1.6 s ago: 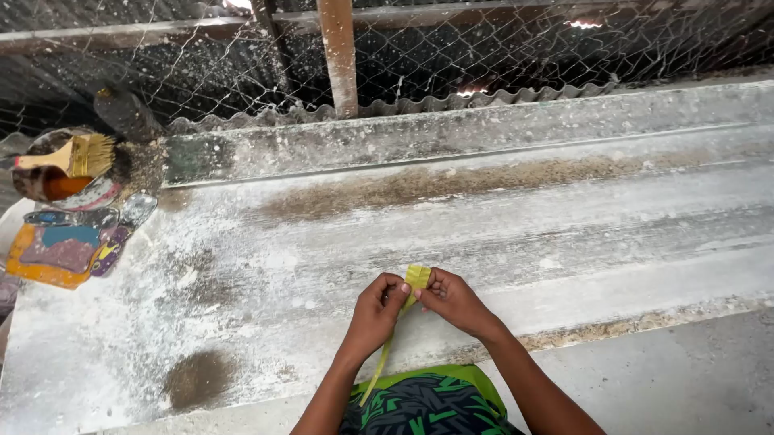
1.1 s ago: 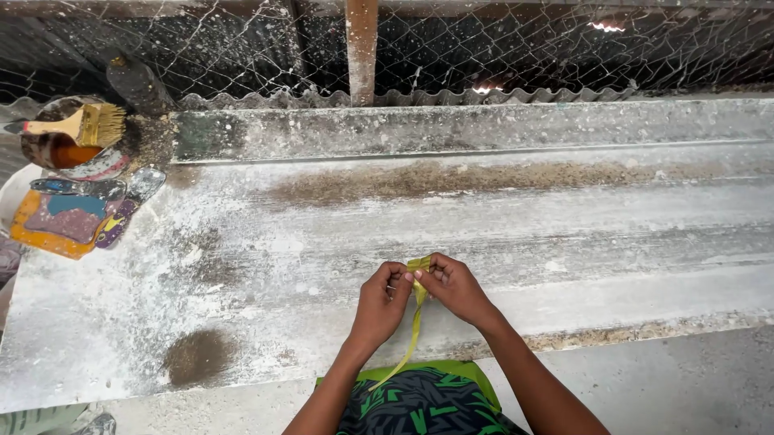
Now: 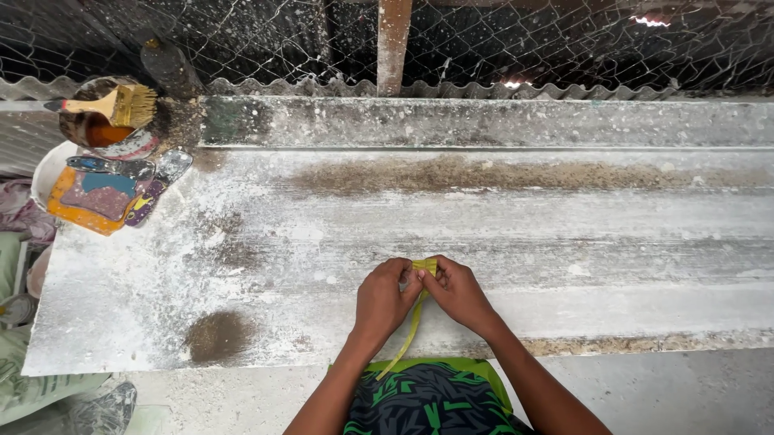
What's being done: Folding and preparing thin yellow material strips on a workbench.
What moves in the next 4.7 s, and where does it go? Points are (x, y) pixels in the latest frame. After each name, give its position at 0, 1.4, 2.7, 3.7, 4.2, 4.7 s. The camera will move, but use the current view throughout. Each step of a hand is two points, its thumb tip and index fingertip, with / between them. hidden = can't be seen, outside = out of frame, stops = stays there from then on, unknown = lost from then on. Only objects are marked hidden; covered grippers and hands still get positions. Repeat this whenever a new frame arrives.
yellow ribbon strip: (422, 288) (475, 259) (420, 288) (574, 218) (412, 276) (438, 288)
left hand: (418, 274)/(409, 269) (319, 264)/(296, 255) (401, 279)/(402, 274) (296, 249)/(294, 248) (388, 293)/(380, 272) (431, 284)/(425, 278)
right hand: (420, 274)/(420, 272) (485, 253)/(482, 258) (410, 277)/(403, 273) (614, 206)/(609, 203) (417, 276)/(412, 268) (439, 281)/(433, 278)

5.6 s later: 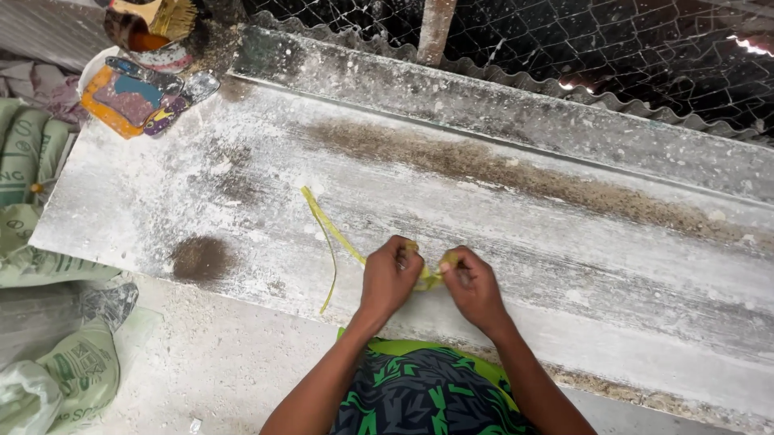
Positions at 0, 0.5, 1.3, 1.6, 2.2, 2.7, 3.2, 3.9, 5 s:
yellow ribbon strip: (435, 273) (647, 261) (475, 273) (434, 246) (462, 262) (464, 260) (463, 261) (465, 259) (462, 293)
narrow yellow strip: hidden (349, 248) (363, 227) stops
left hand: (416, 253)/(414, 249) (312, 200)/(309, 202) (458, 307)/(470, 308) (432, 260)/(446, 270) (450, 278)/(460, 289) (453, 283)/(459, 295) (450, 279)/(458, 293) (455, 281)/(460, 296) (428, 284)/(438, 278)
right hand: (442, 266)/(442, 269) (702, 268)/(695, 270) (491, 241)/(485, 242) (481, 248)/(464, 248) (476, 252)/(456, 241) (472, 254)/(453, 257) (471, 255)/(452, 240) (469, 254)/(451, 252) (490, 284)/(473, 272)

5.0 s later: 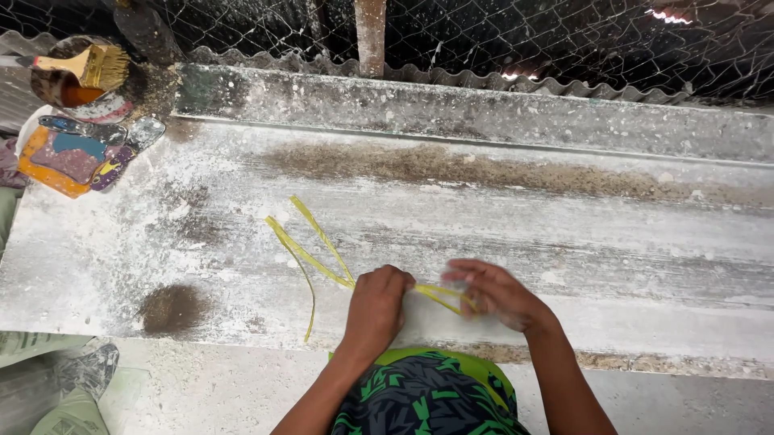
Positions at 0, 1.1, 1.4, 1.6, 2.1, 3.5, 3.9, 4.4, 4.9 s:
yellow ribbon strip: (438, 296) (463, 246) (444, 249) (433, 259) (432, 263) (432, 263) (438, 255) (422, 258) (415, 271)
left hand: (401, 294)/(410, 286) (441, 290)/(439, 287) (436, 294)/(433, 287) (430, 310)/(441, 297) (437, 330)/(445, 323) (410, 296)/(410, 294) (415, 304)/(417, 299) (431, 319)/(438, 310) (443, 325)/(442, 323)
right hand: (465, 282)/(447, 272) (451, 263)/(439, 258) (440, 269)/(432, 266) (439, 281)/(429, 282) (434, 287)/(424, 291) (432, 294)/(406, 291) (428, 282)/(408, 281) (431, 293)/(415, 291) (442, 312)/(429, 308)

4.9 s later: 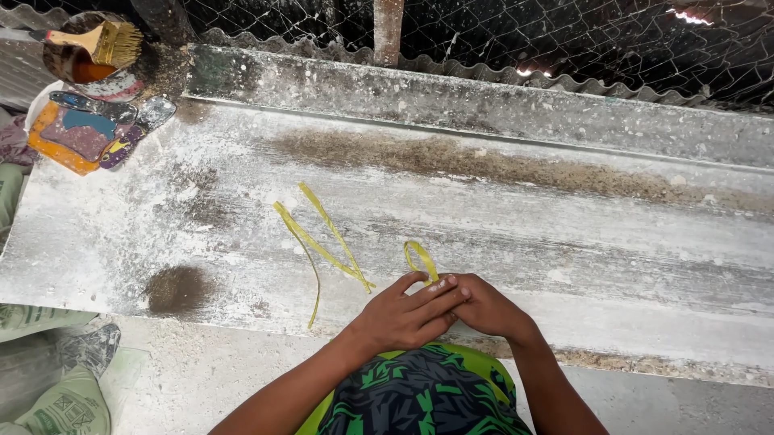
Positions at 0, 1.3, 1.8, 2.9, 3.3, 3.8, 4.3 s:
yellow ribbon strip: (422, 262) (422, 274) hidden hidden (457, 276) stops
left hand: (448, 316)/(448, 314) (446, 323)/(448, 320) (439, 314)/(443, 318) (438, 318)/(443, 325) (445, 298)/(456, 291) (443, 267)/(445, 273) (451, 275)/(455, 276)
right hand: (447, 304)/(434, 299) (453, 315)/(446, 317) (447, 315)/(434, 315) (445, 322)/(440, 318) (457, 281)/(456, 280) (450, 278)/(460, 268) (453, 278)/(467, 276)

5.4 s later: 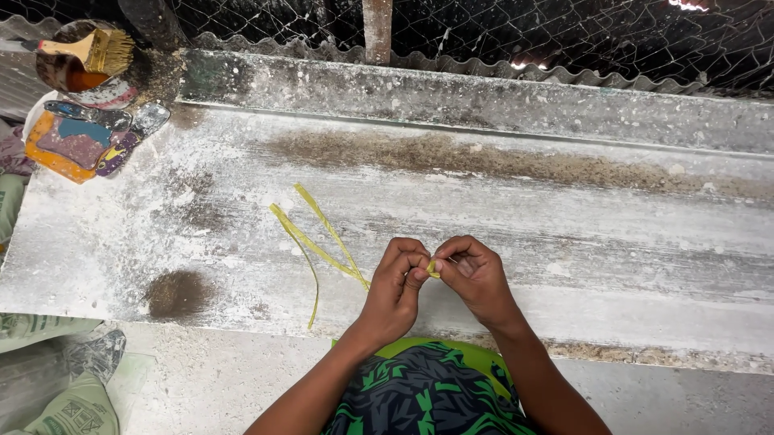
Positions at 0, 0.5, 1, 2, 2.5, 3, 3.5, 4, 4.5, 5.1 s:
yellow ribbon strip: (433, 267) (426, 254) (436, 254) (457, 255) (438, 266) (445, 280) (429, 257) (417, 272) (445, 257) (454, 270)
left hand: (427, 266)/(431, 268) (423, 257)/(425, 263) (437, 260)/(435, 269) (442, 271)/(443, 263) (424, 263)/(430, 267) (424, 281)/(419, 297) (403, 267)/(419, 263) (404, 249)/(418, 248) (438, 285)/(441, 285) (430, 285)/(448, 288)
right hand: (439, 266)/(440, 259) (427, 269)/(430, 255) (442, 268)/(441, 267) (482, 246)/(476, 243) (440, 266)/(441, 270) (484, 271)/(472, 293) (467, 250)/(455, 249) (437, 296)/(443, 298) (472, 247)/(476, 253) (479, 243)/(481, 250)

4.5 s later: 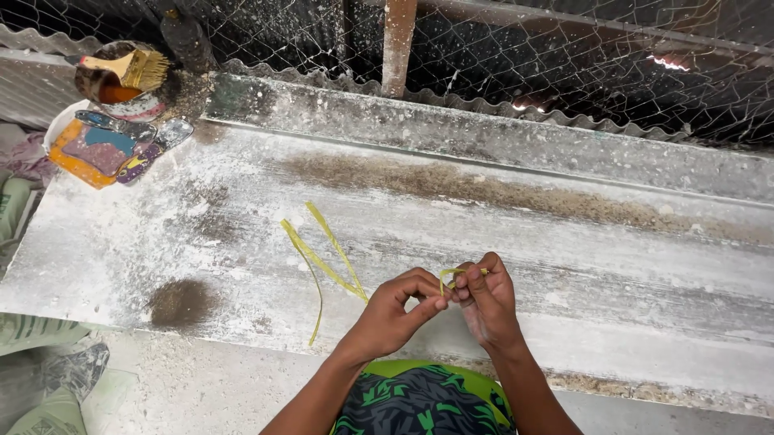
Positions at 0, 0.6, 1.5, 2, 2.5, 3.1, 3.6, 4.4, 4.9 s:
yellow ribbon strip: (451, 275) (459, 289) (448, 285) (467, 297) (446, 285) (406, 235) stops
narrow yellow strip: (341, 251) (341, 251) (341, 251) (341, 251) (341, 251) (341, 251) (332, 247) (400, 243) (453, 324)
left hand: (442, 304)/(445, 304) (435, 303)/(451, 307) (432, 273)/(436, 267) (457, 317)/(452, 318) (432, 280)/(420, 273) (395, 256)/(398, 257) (348, 266)/(336, 253) (398, 256)/(395, 255) (447, 346)/(466, 346)
right hand: (474, 269)/(477, 275) (480, 267)/(481, 273) (471, 293)/(474, 293) (483, 282)/(483, 287) (468, 289)/(474, 291) (490, 275)/(488, 269) (465, 285)/(455, 284) (447, 293)/(438, 292) (471, 262)/(458, 269)

